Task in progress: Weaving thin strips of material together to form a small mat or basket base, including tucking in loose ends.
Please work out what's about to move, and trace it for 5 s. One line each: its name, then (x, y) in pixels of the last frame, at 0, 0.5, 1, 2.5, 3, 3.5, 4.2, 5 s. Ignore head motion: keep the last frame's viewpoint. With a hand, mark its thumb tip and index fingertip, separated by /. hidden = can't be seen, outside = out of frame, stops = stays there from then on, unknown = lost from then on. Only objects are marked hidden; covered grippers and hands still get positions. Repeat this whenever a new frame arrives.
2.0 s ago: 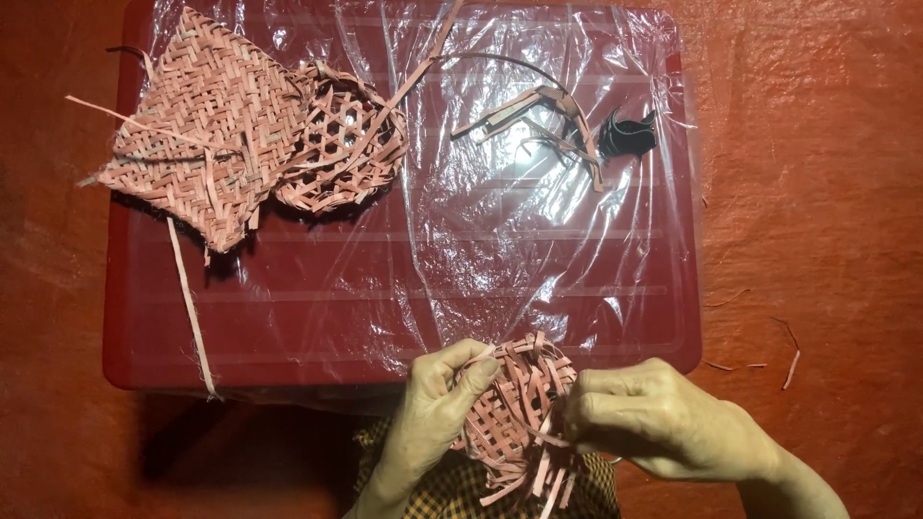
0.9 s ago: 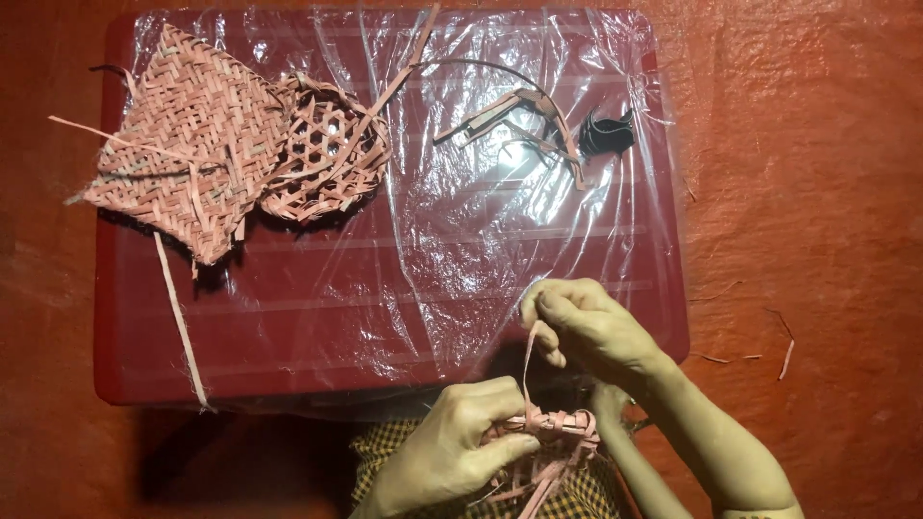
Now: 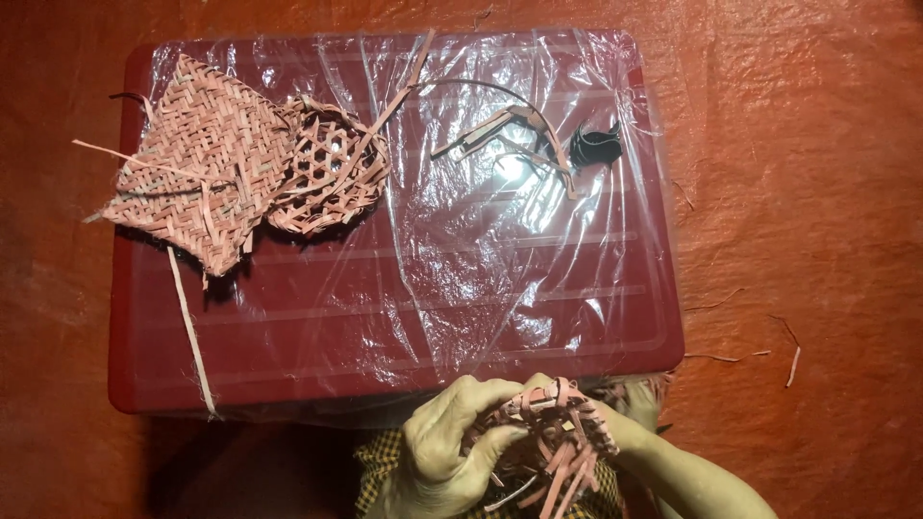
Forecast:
small pink square open-weave basket: (548, 430) (509, 423) (507, 370) (483, 381) (486, 388) (488, 400) (485, 428) (502, 459)
left hand: (526, 424)/(514, 387) (464, 412)/(467, 398) (461, 391)/(453, 330) (476, 339)/(477, 334) (482, 337)/(487, 343) (490, 340)/(493, 349) (489, 362)/(487, 366) (507, 401)/(502, 402)
right hand: (540, 434)/(519, 411) (546, 397)/(538, 411) (524, 415)/(520, 418) (520, 389)/(516, 378) (507, 399)/(506, 371) (503, 383)/(507, 377) (495, 411)/(510, 381) (528, 404)/(518, 399)

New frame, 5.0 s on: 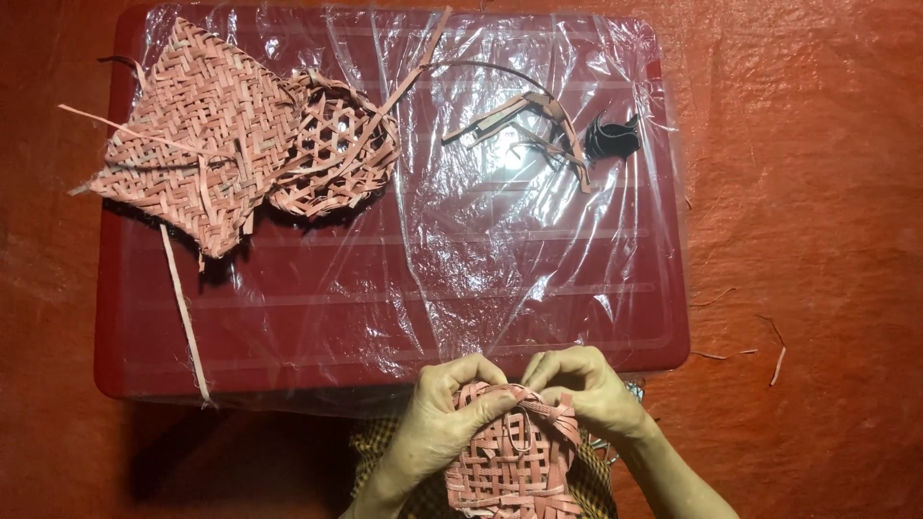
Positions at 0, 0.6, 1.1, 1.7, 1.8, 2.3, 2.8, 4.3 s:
small pink square open-weave basket: (512, 454) (506, 428) (501, 410) (497, 417) (498, 421) (504, 419) (500, 424) (523, 476)
left hand: (519, 395)/(512, 397) (516, 378)/(502, 379) (508, 371)/(494, 375) (516, 387)/(496, 371) (521, 394)/(503, 376) (502, 373)/(499, 378) (519, 387)/(515, 368) (535, 424)/(532, 429)
right hand: (540, 399)/(528, 393) (514, 434)/(554, 407) (502, 417)/(519, 414) (511, 392)/(523, 391) (511, 401)/(524, 398) (536, 407)/(535, 406) (507, 397)/(511, 393) (570, 322)/(570, 353)

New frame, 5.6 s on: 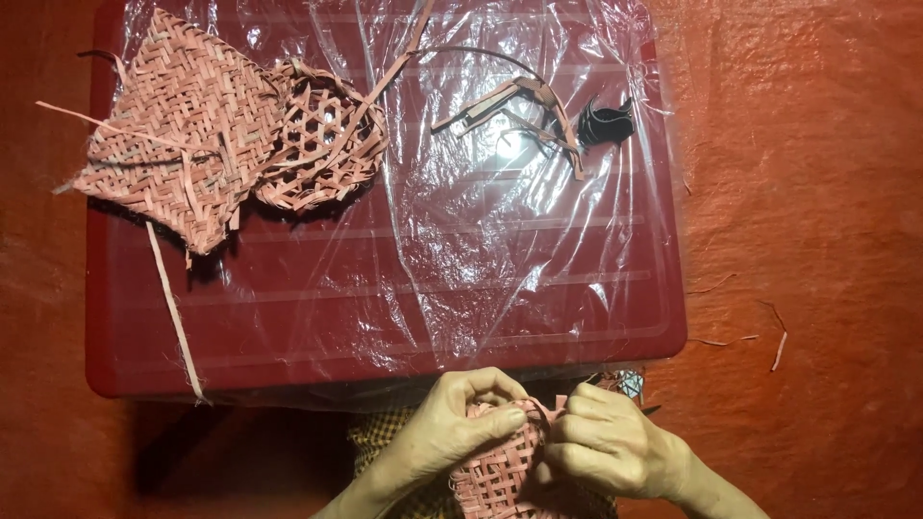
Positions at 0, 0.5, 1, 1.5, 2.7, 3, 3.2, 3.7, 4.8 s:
small pink square open-weave basket: (505, 461) (504, 458) (497, 450) (497, 432) (501, 302) (488, 289) (483, 289) (495, 305) (505, 328)
left hand: (531, 416)/(532, 407) (523, 403)/(532, 401) (520, 395)/(528, 389) (521, 373)/(532, 357) (514, 393)/(536, 363) (493, 339)/(498, 312) (469, 348)/(493, 312) (470, 363)/(497, 334) (477, 382)/(507, 357)
right hand: (530, 469)/(551, 454) (637, 346)/(601, 315) (528, 417)/(515, 382) (529, 376)/(531, 367) (572, 306)/(582, 293) (551, 322)/(560, 305) (577, 339)/(562, 316) (593, 408)/(572, 370) (553, 386)/(599, 387)

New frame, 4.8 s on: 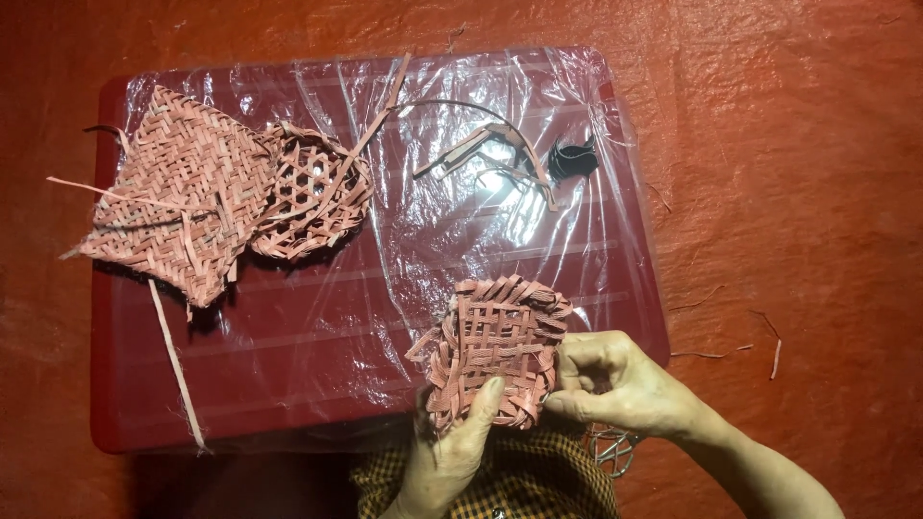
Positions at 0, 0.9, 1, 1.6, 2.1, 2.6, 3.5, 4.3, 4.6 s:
left hand: (473, 408)/(500, 381) (463, 405)/(497, 382) (478, 404)/(491, 378) (496, 383)/(502, 372) (502, 418)/(501, 424) (499, 385)/(482, 337) (495, 408)/(493, 388) (488, 410)/(484, 377) (480, 397)/(482, 377)
right hand: (542, 405)/(584, 403) (527, 414)/(556, 409) (533, 404)/(555, 402) (587, 412)/(581, 386) (575, 433)/(595, 430) (581, 437)/(611, 432) (571, 414)/(602, 425) (553, 410)/(580, 426) (554, 410)/(576, 425)

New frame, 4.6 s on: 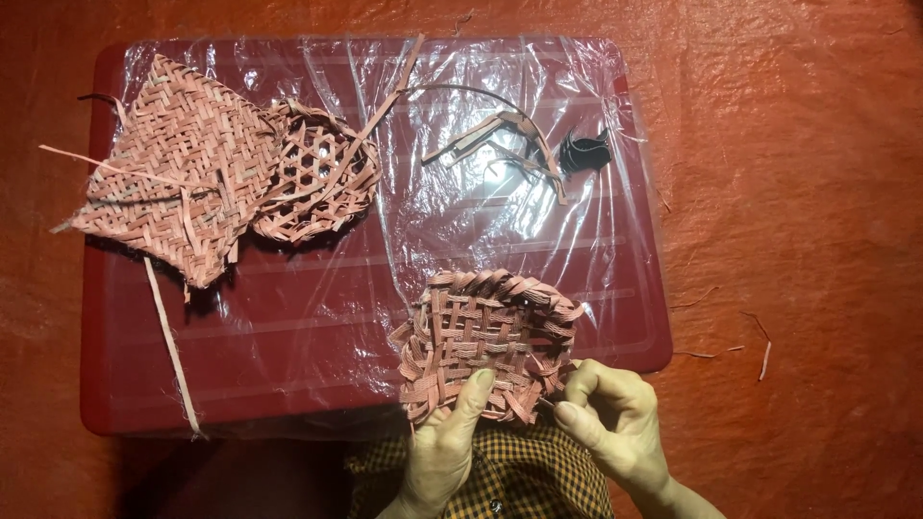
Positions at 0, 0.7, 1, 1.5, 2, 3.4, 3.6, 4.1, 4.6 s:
small pink square open-weave basket: (486, 347) (489, 363) (492, 366) (488, 357) (486, 348) (482, 344) (481, 344) (503, 348) (516, 358)
left hand: (479, 392)/(483, 372) (444, 418)/(486, 386) (459, 424)/(489, 391) (455, 408)/(484, 380) (490, 389)/(494, 376) (485, 383)/(488, 413) (484, 382)/(493, 383) (500, 374)/(504, 340) (519, 395)/(523, 374)
right hand: (558, 409)/(580, 424) (548, 401)/(575, 417) (546, 397)/(578, 419) (549, 394)/(581, 422) (554, 400)/(585, 424) (567, 405)/(576, 413) (563, 404)/(579, 414) (553, 418)/(554, 410) (560, 390)/(561, 401)

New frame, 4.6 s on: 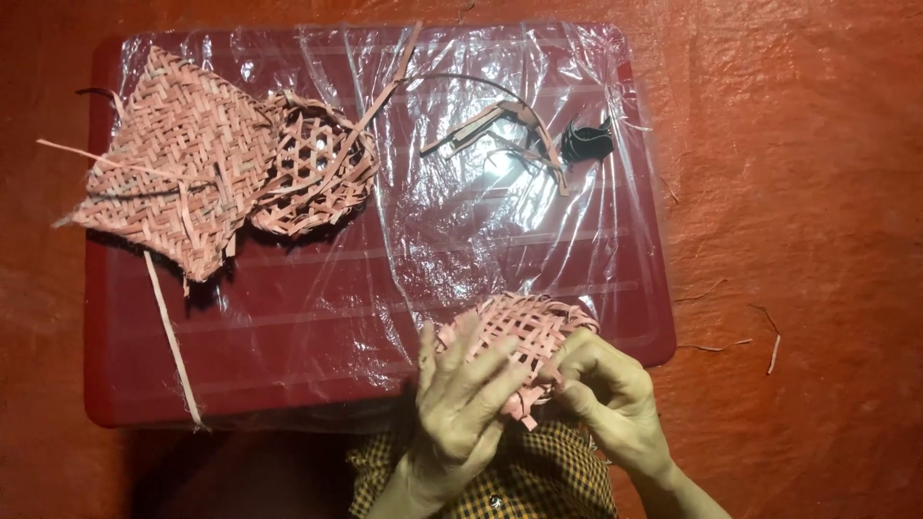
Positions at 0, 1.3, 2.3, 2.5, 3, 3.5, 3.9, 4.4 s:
small pink square open-weave basket: (515, 350) (488, 369) (489, 379) (500, 378) (518, 383) (514, 379) (515, 383) (545, 339)
left hand: (519, 387)/(523, 366) (513, 414)/(515, 430) (514, 426)/(522, 446) (526, 422)/(527, 438) (523, 426)/(528, 429) (514, 439)/(528, 434) (504, 449)/(513, 447) (510, 388)/(497, 383)
right hand: (559, 382)/(561, 393) (603, 493)/(567, 449) (563, 484)/(551, 445) (575, 483)/(552, 448) (577, 438)/(553, 456) (582, 459)/(542, 446) (656, 413)/(626, 330) (552, 370)/(550, 362)

